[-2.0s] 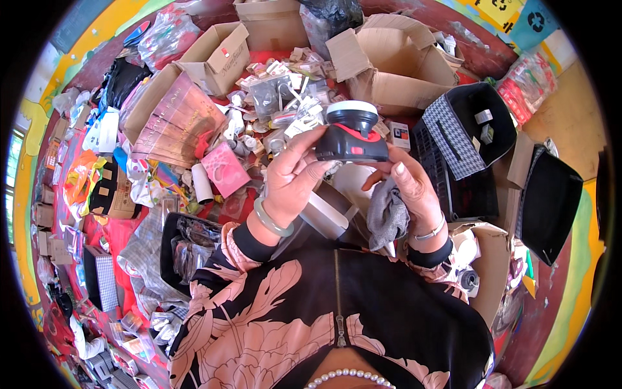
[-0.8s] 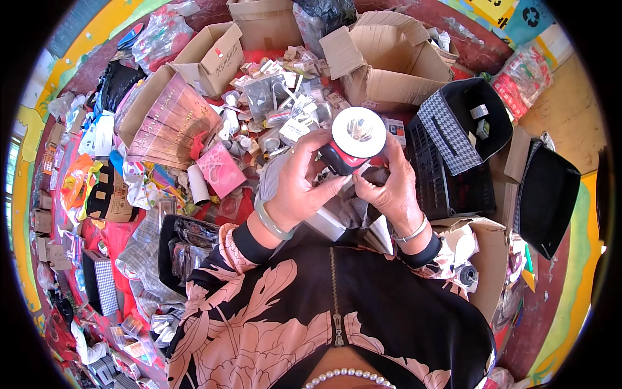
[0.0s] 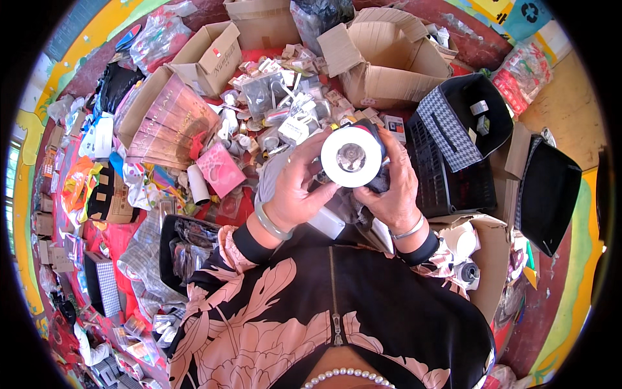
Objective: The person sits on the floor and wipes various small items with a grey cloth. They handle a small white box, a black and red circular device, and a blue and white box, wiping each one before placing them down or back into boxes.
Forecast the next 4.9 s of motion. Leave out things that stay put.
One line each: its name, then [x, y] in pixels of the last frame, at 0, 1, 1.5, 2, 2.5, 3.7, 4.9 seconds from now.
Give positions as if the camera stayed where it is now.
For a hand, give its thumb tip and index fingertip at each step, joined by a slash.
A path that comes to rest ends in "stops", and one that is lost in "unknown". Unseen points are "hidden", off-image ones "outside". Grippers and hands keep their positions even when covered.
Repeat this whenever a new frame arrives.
black and red headlamp: [352, 155] [350, 145] [342, 155] [354, 146] [352, 147] [350, 185] [314, 203]
small white cardboard box: [328, 219] [328, 219] [328, 219] [328, 219] [328, 219] [313, 210] [317, 230]
grey cloth: [369, 194] [366, 207] [360, 211] [365, 209] [361, 211] [379, 235] [363, 233]
left hand: [338, 184]/[329, 140] [338, 177]/[329, 129] [329, 179]/[328, 138] [342, 176]/[328, 129] [334, 170]/[326, 131] [295, 248]/[299, 240] [302, 254]/[308, 246]
right hand: [357, 180]/[381, 131] [358, 182]/[372, 140] [350, 189]/[368, 145] [364, 182]/[369, 140] [356, 186]/[368, 144] [366, 210]/[361, 174] [333, 207]/[326, 192]

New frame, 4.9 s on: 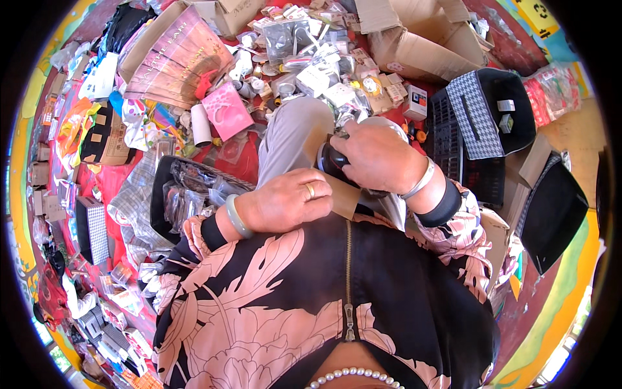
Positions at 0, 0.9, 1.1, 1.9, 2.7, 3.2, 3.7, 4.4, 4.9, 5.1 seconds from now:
black and red headlamp: [333, 159] [344, 167] [345, 166] [338, 152] [331, 150] [326, 148] [318, 152] hidden hidden hidden
small white cardboard box: [338, 190] [327, 180] [328, 175] [327, 163] [324, 168] [320, 160] [320, 167] [322, 167] [322, 158] [306, 138]
grey cloth: [381, 201] [381, 199] [384, 197] [374, 198] [367, 201] [404, 203] [364, 193] [361, 192] [368, 178] [369, 165]
left hand: [314, 214]/[323, 205] [310, 213]/[314, 206] [308, 213]/[314, 206] [321, 217]/[321, 212] [320, 216]/[322, 209] [298, 212]/[301, 204] [309, 194]/[317, 170] [309, 165]/[317, 131] [320, 156]/[310, 115] [308, 143]/[297, 109]
right hand: [353, 166]/[348, 148] [358, 182]/[364, 161] [358, 177]/[363, 158] [341, 165]/[361, 155] [335, 166]/[349, 166] [390, 171]/[388, 143] [328, 166]/[328, 140] [330, 163]/[336, 137] [345, 144]/[341, 121] [361, 168]/[370, 126]

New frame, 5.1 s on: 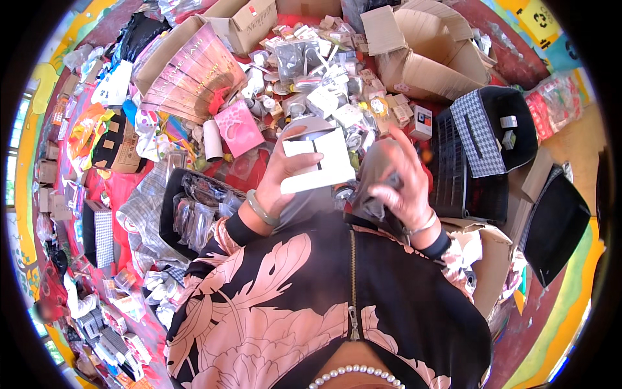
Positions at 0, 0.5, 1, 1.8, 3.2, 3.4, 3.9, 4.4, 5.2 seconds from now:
small white cardboard box: [317, 159] [328, 165] [328, 167] [326, 173] [344, 175] [371, 152] [355, 63] [345, 63] [359, 65]
grey cloth: [374, 185] [361, 200] [359, 204] [367, 209] [389, 214] [410, 181] [420, 74] [363, 60] [415, 56]
left hand: [318, 163]/[308, 130] [316, 153]/[317, 134] [297, 160]/[313, 135] [307, 179]/[308, 152] [324, 175]/[327, 148] [369, 162]/[363, 116] [323, 47]/[355, 55] [339, 59]/[355, 61] [359, 80]/[340, 46]
right hand: [367, 187]/[376, 148] [350, 183]/[344, 155] [343, 191]/[347, 159] [349, 191]/[350, 136] [363, 190]/[361, 145] [384, 161]/[381, 119] [461, 72]/[446, 63] [357, 75]/[360, 61] [439, 57]/[422, 44]

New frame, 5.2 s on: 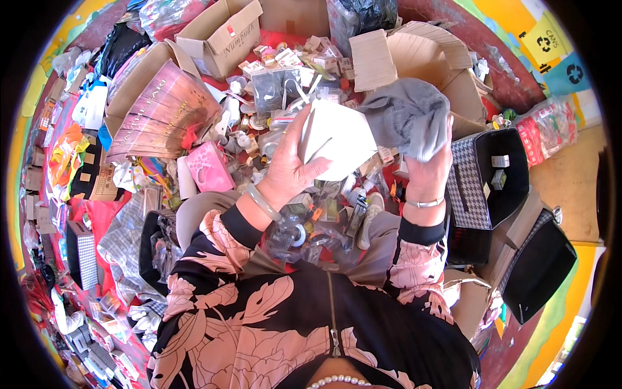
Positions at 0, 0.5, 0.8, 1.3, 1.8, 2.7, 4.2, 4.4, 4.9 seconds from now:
small white cardboard box: [336, 139] [344, 175] [352, 170] [321, 128] [339, 154] [335, 159] [333, 132] [332, 134] [347, 143]
grey cloth: [408, 117] [366, 162] [372, 132] [324, 152] [360, 154] [360, 172] [400, 139] [344, 167] [394, 146]
left hand: [334, 161]/[314, 109] [346, 198]/[340, 136] [343, 190]/[336, 133] [300, 127]/[316, 114] [334, 151]/[329, 125] [322, 141]/[350, 140] [302, 118]/[336, 122] [317, 129]/[342, 129] [315, 130]/[350, 137]
right hand: [437, 121]/[418, 100] [356, 145]/[346, 127] [378, 119]/[370, 115] [315, 163]/[339, 114] [375, 122]/[373, 109] [361, 144]/[366, 115] [425, 119]/[401, 105] [363, 141]/[369, 106] [398, 119]/[378, 113]

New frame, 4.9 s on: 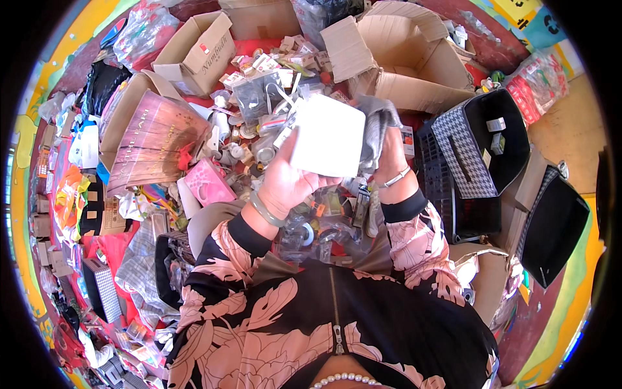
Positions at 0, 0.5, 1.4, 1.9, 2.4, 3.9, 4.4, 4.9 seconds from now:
small white cardboard box: [328, 136] [321, 138] [303, 134] [319, 132] [325, 129] [300, 123] [310, 125] [317, 131]
grey cloth: [377, 129] [356, 135] [316, 163] [413, 109] [347, 152] [372, 139] [320, 148] [403, 124]
left hand: [293, 129]/[330, 129] [291, 125]/[317, 123] [293, 134]/[322, 129] [281, 128]/[319, 121] [309, 139]/[333, 132] [262, 129]/[294, 113] [307, 137]/[326, 128] [289, 136]/[314, 120]
right hand: [376, 101]/[355, 100] [353, 107]/[343, 106] [307, 152]/[319, 114] [441, 98]/[420, 83] [351, 118]/[353, 100] [400, 107]/[373, 104] [320, 168]/[327, 121] [431, 98]/[398, 85]

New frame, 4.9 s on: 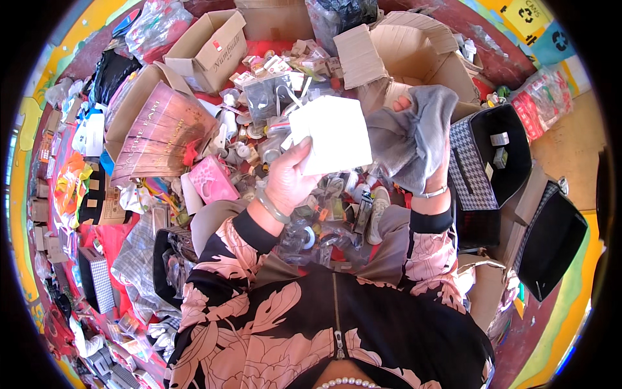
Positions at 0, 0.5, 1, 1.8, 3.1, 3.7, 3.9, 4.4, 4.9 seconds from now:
small white cardboard box: [330, 135] [374, 174] [346, 158] [320, 122] [320, 134] [319, 146] [333, 172] [326, 147] [335, 159]
grey cloth: [413, 134] [391, 129] [366, 142] [389, 135] [393, 140] [340, 158] [359, 153] [388, 145] [370, 156]
left hand: [303, 138]/[328, 124] [351, 201]/[355, 129] [328, 174]/[349, 124] [311, 125]/[299, 106] [297, 127]/[317, 113] [309, 133]/[339, 125] [326, 146]/[349, 141] [295, 130]/[328, 121] [325, 150]/[332, 125]
right hand: [442, 111]/[410, 96] [399, 122]/[376, 119] [365, 136]/[354, 124] [425, 122]/[390, 104] [410, 117]/[404, 110] [339, 172]/[343, 128] [362, 139]/[365, 118] [417, 112]/[392, 103] [376, 126]/[360, 109]

